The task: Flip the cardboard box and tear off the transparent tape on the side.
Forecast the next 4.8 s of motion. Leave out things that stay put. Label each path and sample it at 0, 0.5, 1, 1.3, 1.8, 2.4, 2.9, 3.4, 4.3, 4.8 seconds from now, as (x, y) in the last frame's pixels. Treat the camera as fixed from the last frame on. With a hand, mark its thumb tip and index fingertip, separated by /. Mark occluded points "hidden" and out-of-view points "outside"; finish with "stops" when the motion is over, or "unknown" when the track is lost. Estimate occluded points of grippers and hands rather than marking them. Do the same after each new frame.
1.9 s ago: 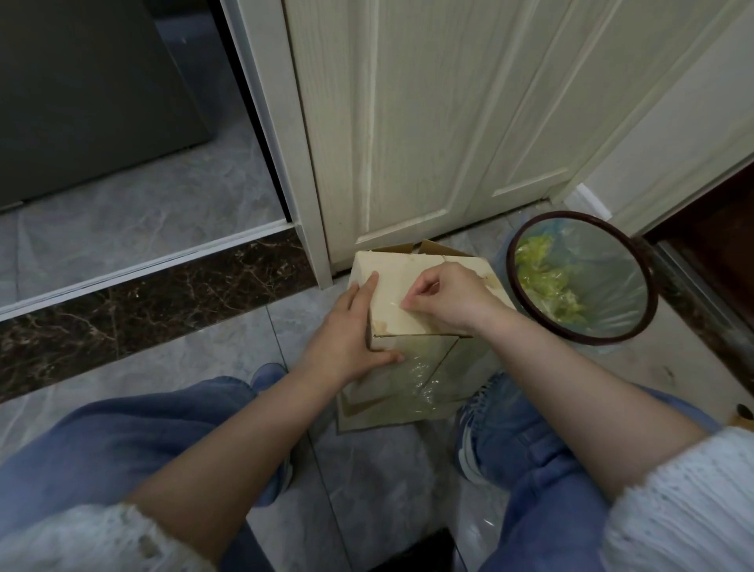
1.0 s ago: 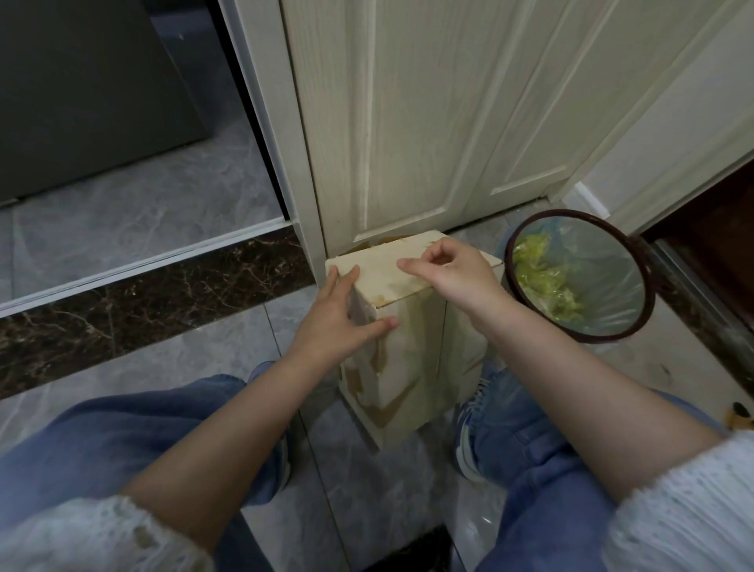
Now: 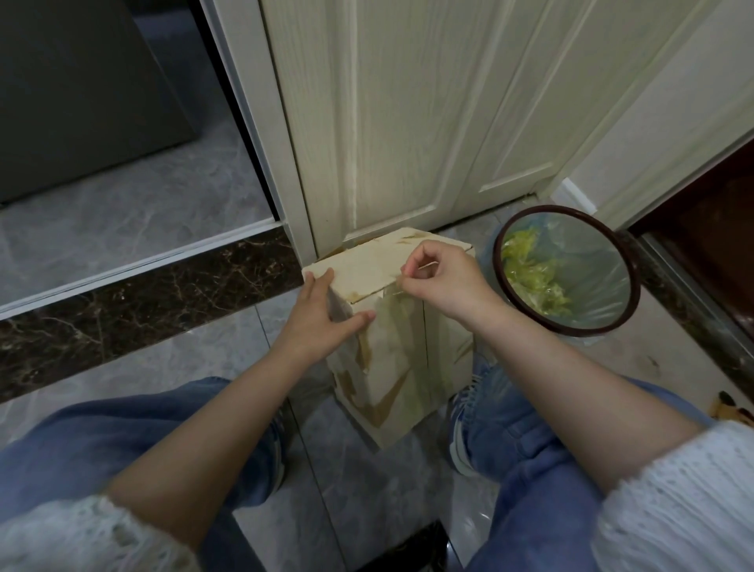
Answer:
cardboard box: (395, 333) (395, 333) (394, 332) (394, 333) (392, 331) (393, 330) (398, 330) (396, 329) (392, 325) (383, 316)
small piece of transparent tape: (398, 281) (392, 272) (395, 269) (394, 273) (388, 268) (390, 267) (405, 264) (395, 270) (398, 274) (409, 302)
left hand: (377, 313)/(329, 268) (375, 308)/(329, 267) (384, 308)/(334, 266) (382, 307)/(329, 271) (380, 304)/(326, 273) (385, 300)/(333, 267) (396, 316)/(344, 277) (386, 319)/(334, 286) (381, 300)/(319, 273) (371, 297)/(299, 249)
right hand: (400, 284)/(407, 276) (401, 274)/(406, 259) (406, 266)/(412, 251) (407, 269)/(413, 264) (399, 272)/(404, 255) (410, 278)/(392, 236) (415, 266)/(415, 242) (401, 277)/(397, 256) (393, 282)/(389, 264) (392, 276)/(378, 229)

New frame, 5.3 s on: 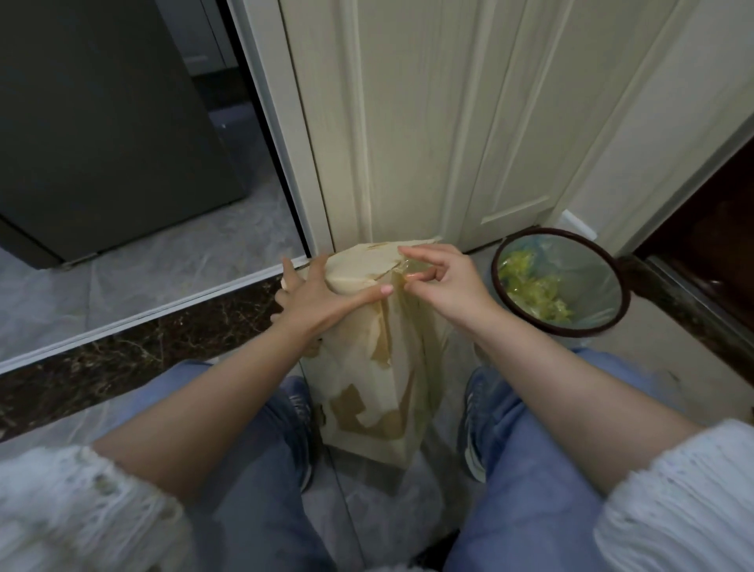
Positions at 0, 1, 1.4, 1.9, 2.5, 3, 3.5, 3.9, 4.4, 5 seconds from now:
cardboard box: (375, 348) (386, 309) (386, 311) (385, 311) (385, 315) (388, 312) (368, 300) (368, 299) (378, 308) (374, 306)
small piece of transparent tape: (401, 272) (388, 231) (391, 243) (387, 242) (386, 247) (378, 252) (382, 239) (387, 245) (390, 254) (469, 211)
left hand: (389, 287)/(330, 251) (364, 241)/(337, 243) (368, 242)/(339, 243) (371, 242)/(342, 242) (374, 249)/(341, 247) (355, 240)/(332, 248) (357, 238)/(325, 236) (368, 240)/(335, 235) (359, 239)/(330, 239) (352, 241)/(323, 244)
right hand: (406, 283)/(400, 247) (402, 229)/(399, 222) (399, 244)/(405, 243) (392, 247)/(394, 232) (394, 251)/(395, 251) (386, 256)/(393, 262) (393, 235)/(398, 235) (391, 238)/(390, 237) (389, 244)/(395, 237) (473, 218)/(477, 209)

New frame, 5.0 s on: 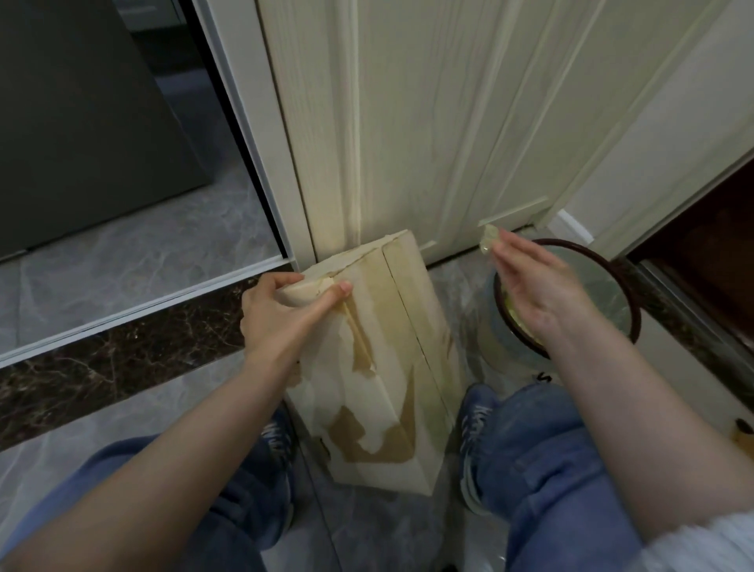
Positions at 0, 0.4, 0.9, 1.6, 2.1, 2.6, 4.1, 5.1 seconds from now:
cardboard box: (375, 361) (403, 354) (416, 340) (410, 339) (411, 339) (411, 339) (363, 366) (365, 370)
small piece of transparent tape: (488, 238) (555, 264) (567, 275) (560, 264) (568, 290) (569, 286) hidden hidden
long strip of transparent tape: (384, 277) (384, 277) (384, 277) (384, 277) (384, 277) (384, 277) (384, 277) (423, 274)
left hand: (349, 285)/(308, 276) (385, 273)/(343, 269) (403, 269)/(354, 263) (395, 272)/(347, 263) (391, 272)/(345, 263) (391, 272)/(345, 263) (346, 321)/(315, 282) (350, 318)/(320, 280)
right hand: (493, 248)/(496, 236) (558, 259)/(564, 259) (579, 261)/(574, 274) (564, 260)/(577, 289) (575, 288)/(575, 284) (573, 279)/(581, 283) (416, 295)/(428, 253) (432, 277)/(431, 269)

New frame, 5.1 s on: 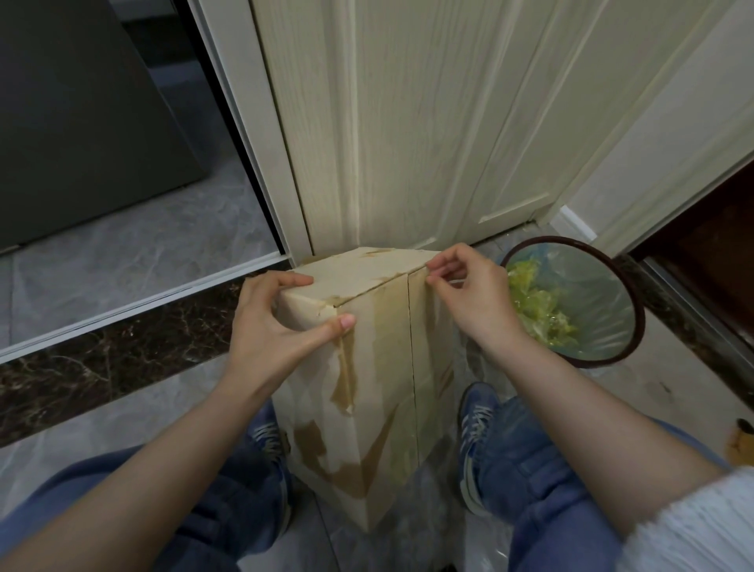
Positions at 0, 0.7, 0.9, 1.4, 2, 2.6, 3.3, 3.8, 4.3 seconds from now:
cardboard box: (363, 375) (365, 368) (363, 371) (373, 363) (379, 369) (370, 366) (374, 369) (383, 375) (383, 372)
long strip of transparent tape: (424, 281) (423, 272) (417, 277) (414, 269) (422, 278) (425, 279) (412, 268) stops
left hand: (347, 321)/(316, 280) (344, 317)/(312, 278) (341, 313)/(308, 278) (335, 302)/(303, 276) (326, 300)/(302, 279) (333, 304)/(300, 279) (327, 301)/(298, 280) (333, 306)/(308, 281) (330, 303)/(306, 281)
right hand: (433, 277)/(432, 269) (435, 272)/(425, 271) (427, 277)/(421, 279) (422, 281)/(422, 235) (421, 279)/(424, 277) (430, 268)/(427, 273) (416, 260)/(414, 271) (410, 277)/(430, 265) (415, 267)/(409, 258)

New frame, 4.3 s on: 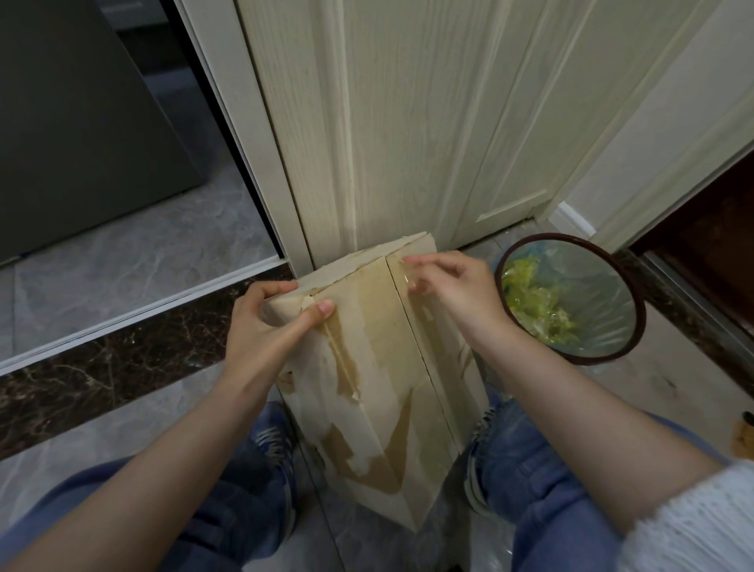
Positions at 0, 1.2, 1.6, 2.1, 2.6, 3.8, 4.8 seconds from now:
cardboard box: (382, 375) (375, 378) (367, 378) (370, 381) (368, 382) (363, 374) (364, 377)
long strip of transparent tape: (408, 275) (396, 280) (390, 288) (393, 291) (389, 290) (375, 287) (374, 286)
right hand: (412, 269)/(405, 260) (396, 281)/(412, 265) (392, 279)/(391, 286) (390, 295)/(400, 275) (395, 293)/(402, 293) (392, 285)/(383, 271) (377, 295)/(386, 275)

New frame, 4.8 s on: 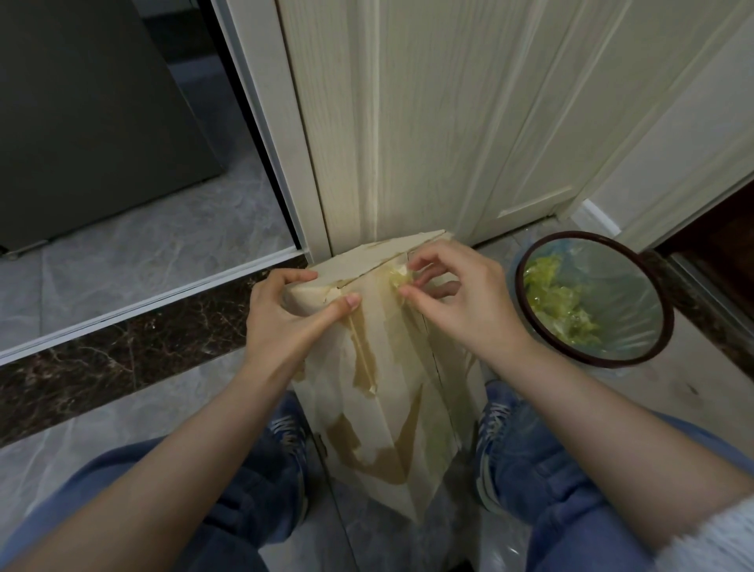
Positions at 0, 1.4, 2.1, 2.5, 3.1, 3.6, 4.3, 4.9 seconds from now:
cardboard box: (386, 370) (383, 365) (386, 376) (383, 370) (385, 368) (385, 367) (386, 366) (404, 361)
long strip of transparent tape: (399, 280) (402, 289) (442, 261) (426, 274) (441, 261) (434, 265) (447, 257) (464, 275)
left hand: (354, 297)/(321, 275) (354, 301)/(317, 276) (351, 303)/(322, 282) (348, 298)/(315, 278) (348, 298)/(315, 277) (348, 296)/(315, 277) (347, 296)/(314, 277) (367, 289)/(332, 271)
right hand: (402, 289)/(412, 269) (419, 278)/(411, 283) (451, 250)/(454, 252) (432, 267)/(435, 261) (458, 259)/(457, 242) (440, 265)/(439, 256) (454, 249)/(436, 258) (463, 266)/(462, 252)

